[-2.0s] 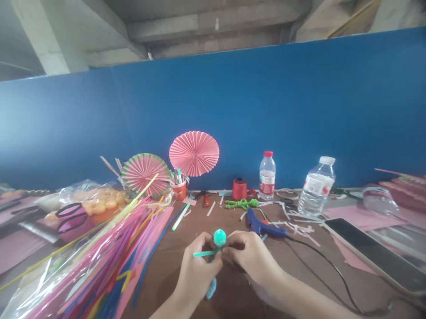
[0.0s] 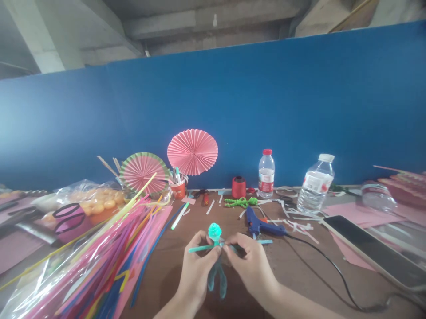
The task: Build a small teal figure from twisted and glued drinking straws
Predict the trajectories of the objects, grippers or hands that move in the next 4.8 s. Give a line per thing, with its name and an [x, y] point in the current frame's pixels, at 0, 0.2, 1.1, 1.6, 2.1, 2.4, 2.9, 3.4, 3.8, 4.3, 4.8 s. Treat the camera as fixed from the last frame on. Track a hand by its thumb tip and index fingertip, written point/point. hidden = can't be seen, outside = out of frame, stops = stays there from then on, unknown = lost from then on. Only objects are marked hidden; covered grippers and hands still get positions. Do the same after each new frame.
teal twisted figure: [216, 254] [217, 259] [217, 266] [217, 266] [217, 266] [217, 268] [217, 267] [215, 266] stops
light blue pipe cleaner: [261, 242] [257, 233] [259, 226] [260, 227] [261, 226] [263, 225] [261, 223] [259, 227] [259, 228] [260, 229] [260, 233]
right hand: [227, 247]/[225, 252] [228, 249]/[225, 256] [229, 255]/[222, 254] [232, 255]/[223, 254] [231, 256]/[223, 255] [231, 262]/[223, 259] [232, 260]/[222, 254] [232, 258]/[222, 252] [232, 260]/[221, 254] [231, 257]/[224, 257] [229, 252]/[226, 250]

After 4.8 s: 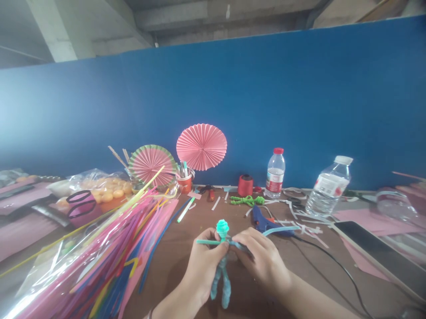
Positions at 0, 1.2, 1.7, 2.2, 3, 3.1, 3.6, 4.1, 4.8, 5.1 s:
teal twisted figure: [222, 259] [214, 252] [215, 246] [214, 251] [214, 253] [214, 248] [210, 249] [205, 243] [209, 244] [208, 243]
light blue pipe cleaner: [270, 231] [235, 244] [270, 231] [230, 243] [230, 246] [231, 240] [227, 242] [225, 236] [229, 238] [228, 240]
left hand: [229, 241]/[221, 244] [224, 234]/[219, 233] [224, 237]/[220, 234] [227, 240]/[221, 236] [229, 248]/[222, 241] [225, 243]/[221, 239] [221, 233]/[216, 231] [212, 226]/[208, 225] [217, 229]/[213, 225] [221, 232]/[217, 229]
right hand: [237, 248]/[234, 246] [238, 233]/[235, 238] [238, 246]/[231, 248] [234, 239]/[235, 245] [234, 240]/[234, 246] [239, 232]/[238, 239] [233, 242]/[230, 248] [235, 253]/[231, 255] [231, 251]/[231, 259] [229, 252]/[230, 259]

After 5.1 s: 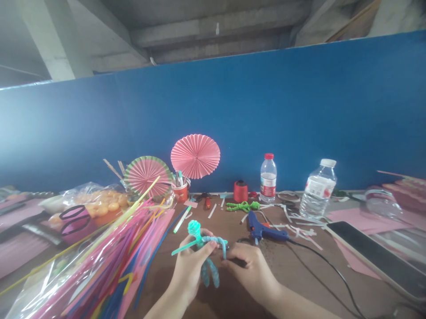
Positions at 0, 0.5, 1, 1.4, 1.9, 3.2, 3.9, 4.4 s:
light blue pipe cleaner: [224, 248] [223, 250] [226, 252] [220, 253] [226, 246] [223, 254] [222, 254] [229, 256]
left hand: [215, 241]/[211, 238] [216, 243]/[212, 243] [221, 256]/[220, 256] [213, 242]/[208, 242] [216, 249]/[214, 249] [215, 248]/[210, 246] [212, 242]/[207, 243] [221, 251]/[217, 249]
right hand: [225, 261]/[226, 268] [224, 257]/[226, 276] [226, 245]/[228, 255] [227, 262]/[225, 275] [232, 238]/[234, 249] [228, 250]/[226, 253] [227, 263]/[228, 272] [233, 256]/[230, 265]

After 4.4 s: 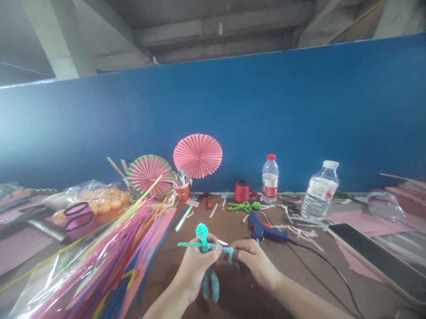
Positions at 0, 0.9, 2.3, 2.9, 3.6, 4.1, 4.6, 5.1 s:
teal twisted figure: [207, 257] [213, 248] [223, 259] [220, 258] [222, 247] [221, 246] [232, 260] [219, 281]
light blue pipe cleaner: [230, 255] [216, 278] [213, 246] [213, 250] [207, 239] [217, 258] [249, 295] [229, 257]
left hand: [223, 250]/[219, 248] [210, 237]/[213, 240] [225, 251]/[224, 248] [224, 248]/[224, 244] [221, 252]/[216, 241] [226, 253]/[222, 240] [220, 263]/[227, 254] [224, 259]/[224, 257]
right hand: [234, 255]/[232, 263] [231, 252]/[231, 251] [232, 249]/[233, 248] [231, 249]/[231, 249] [233, 244]/[234, 246] [234, 244]/[232, 247] [231, 246]/[225, 245] [228, 258]/[223, 251]

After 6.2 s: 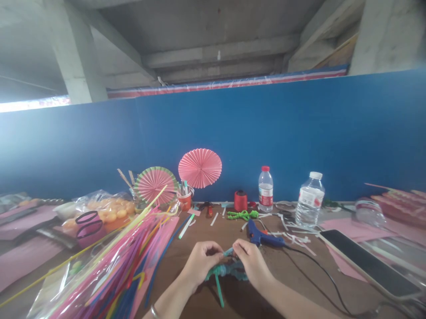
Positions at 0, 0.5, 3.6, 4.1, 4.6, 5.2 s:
teal twisted figure: [224, 270] [205, 245] [183, 250] [193, 234] [207, 241] [229, 252]
light blue pipe cleaner: [228, 253] [204, 212] [247, 242] [239, 235] [234, 234] [240, 235]
black-handled scissors: hidden [229, 254] [226, 256] [227, 268] stops
left hand: [225, 254]/[224, 257] [197, 232]/[197, 235] [185, 233]/[184, 236] [188, 227]/[187, 227] unknown
right hand: [234, 243]/[236, 258] [247, 252]/[239, 248] [229, 289]/[233, 276] [246, 245]/[240, 246] [241, 243]/[235, 244] [232, 240]/[232, 245]

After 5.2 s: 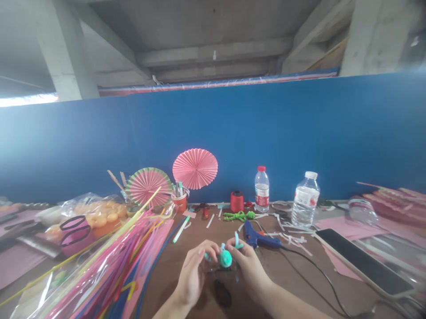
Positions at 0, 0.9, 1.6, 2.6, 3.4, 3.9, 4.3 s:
teal twisted figure: [225, 257] [214, 255] [221, 252] [212, 253] [213, 256] [214, 258] [218, 256]
light blue pipe cleaner: [236, 239] [245, 231] hidden hidden hidden hidden hidden
left hand: [205, 247]/[215, 260] [214, 245]/[214, 248] [221, 254]/[222, 244] [211, 243]/[213, 246] [213, 244]/[217, 244] [220, 250]/[220, 249] [220, 250]/[212, 240]
right hand: [228, 244]/[229, 249] [242, 235]/[239, 244] [227, 249]/[227, 264] [222, 258]/[218, 267] [229, 252]/[224, 255] [225, 257]/[222, 256] [227, 250]/[226, 260]

